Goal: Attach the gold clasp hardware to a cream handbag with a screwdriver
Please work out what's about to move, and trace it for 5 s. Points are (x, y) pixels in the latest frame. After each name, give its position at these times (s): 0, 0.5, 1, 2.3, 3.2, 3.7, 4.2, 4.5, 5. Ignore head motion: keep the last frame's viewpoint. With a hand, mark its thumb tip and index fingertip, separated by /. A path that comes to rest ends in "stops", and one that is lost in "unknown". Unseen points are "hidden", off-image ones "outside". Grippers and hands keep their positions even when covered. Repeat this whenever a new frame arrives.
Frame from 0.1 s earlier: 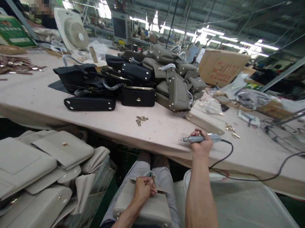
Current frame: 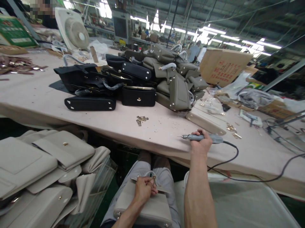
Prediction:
grey corded electric screwdriver: (203, 138) (198, 134) (198, 135) (205, 147) (173, 174) (167, 172) (183, 164) (194, 157) (202, 135)
cream handbag with gold clasp: (143, 203) (143, 202) (143, 202) (145, 201) (146, 206) (147, 205) (144, 209) (145, 205) (144, 204)
left hand: (156, 179)/(155, 185) (157, 178)/(155, 185) (156, 178)/(155, 185) (154, 179)/(156, 185) (154, 182)/(156, 185) (155, 182)/(157, 188) (155, 184)/(157, 190) (156, 182)/(157, 188) (154, 186)/(157, 188)
right hand: (202, 131)/(203, 132) (196, 129)/(198, 131) (196, 129)/(198, 132) (204, 140)/(204, 141) (168, 166)/(170, 169) (156, 171)/(160, 173) unknown

